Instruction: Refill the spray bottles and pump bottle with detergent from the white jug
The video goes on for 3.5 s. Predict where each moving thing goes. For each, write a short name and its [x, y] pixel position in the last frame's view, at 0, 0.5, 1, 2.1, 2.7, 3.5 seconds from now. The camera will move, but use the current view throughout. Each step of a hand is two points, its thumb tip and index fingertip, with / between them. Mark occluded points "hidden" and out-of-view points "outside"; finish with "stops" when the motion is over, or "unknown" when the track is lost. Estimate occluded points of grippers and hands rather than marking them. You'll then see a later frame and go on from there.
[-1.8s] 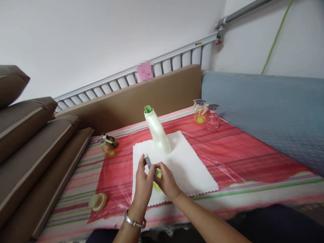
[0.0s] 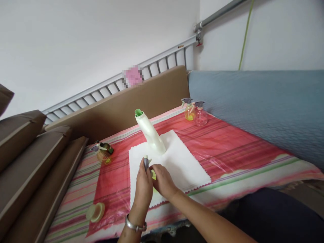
left hand: [148, 168]/[145, 158] [148, 169]/[145, 158] [148, 169]/[146, 158] [149, 170]/[146, 159] [148, 170]/[145, 160] [139, 180]/[136, 171]
right hand: [150, 176]/[148, 172] [150, 176]/[147, 174] [149, 176]/[148, 176] [150, 176]/[149, 174] [149, 176]/[148, 176] [157, 165]/[156, 162]

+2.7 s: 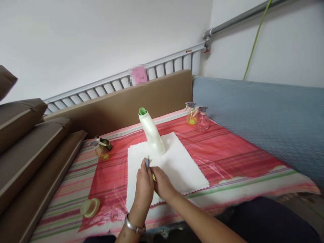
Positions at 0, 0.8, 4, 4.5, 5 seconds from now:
yellow spray bottle with grey trigger: [153, 181] [156, 176] [186, 137] stops
left hand: [149, 169]/[146, 159] [139, 178]/[135, 169] [138, 183]/[138, 180] [129, 180]/[130, 175] [129, 173]/[134, 170]
right hand: [149, 175]/[147, 174] [157, 165]/[156, 162] unknown

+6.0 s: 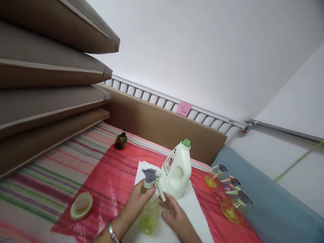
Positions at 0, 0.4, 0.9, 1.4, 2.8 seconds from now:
yellow spray bottle: [149, 215] [145, 215] [146, 202] [145, 200] [152, 203]
grey trigger spray head: [151, 177] [143, 179] [151, 171] [138, 176] [149, 185]
left hand: [156, 188]/[157, 185] [152, 186]/[152, 185] [146, 179]/[150, 178] [152, 186]/[149, 185] [158, 198]/[157, 186]
right hand: [164, 207]/[160, 190] [144, 227]/[144, 183] [142, 224]/[143, 191] [140, 209]/[150, 189] [144, 213]/[153, 189]

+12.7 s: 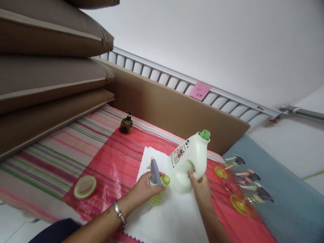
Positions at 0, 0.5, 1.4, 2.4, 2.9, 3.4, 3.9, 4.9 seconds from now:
yellow spray bottle: [159, 192] [158, 193] [158, 192] [158, 191] [159, 191] [160, 190] [162, 188] [164, 186]
grey trigger spray head: [155, 173] [155, 172] hidden [172, 172] [172, 171] [170, 174] stops
left hand: [164, 187]/[165, 177] [166, 186]/[167, 178] [165, 196]/[165, 176] [166, 197]/[166, 176] [166, 196]/[165, 176] [167, 198]/[166, 177] [171, 197]/[166, 175] [176, 190]/[173, 177]
right hand: [192, 172]/[195, 172] [157, 177]/[159, 166] unknown

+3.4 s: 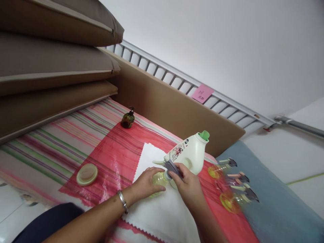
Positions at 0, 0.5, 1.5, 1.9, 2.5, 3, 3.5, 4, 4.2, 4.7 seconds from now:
left hand: [165, 190]/[165, 171] [169, 189]/[166, 169] [175, 183]/[172, 172] [177, 187]/[175, 174] [171, 182]/[171, 176] [172, 182]/[174, 175] [173, 184]/[172, 170] [172, 181]/[171, 170] [173, 181]/[174, 171] [173, 184]/[171, 170]

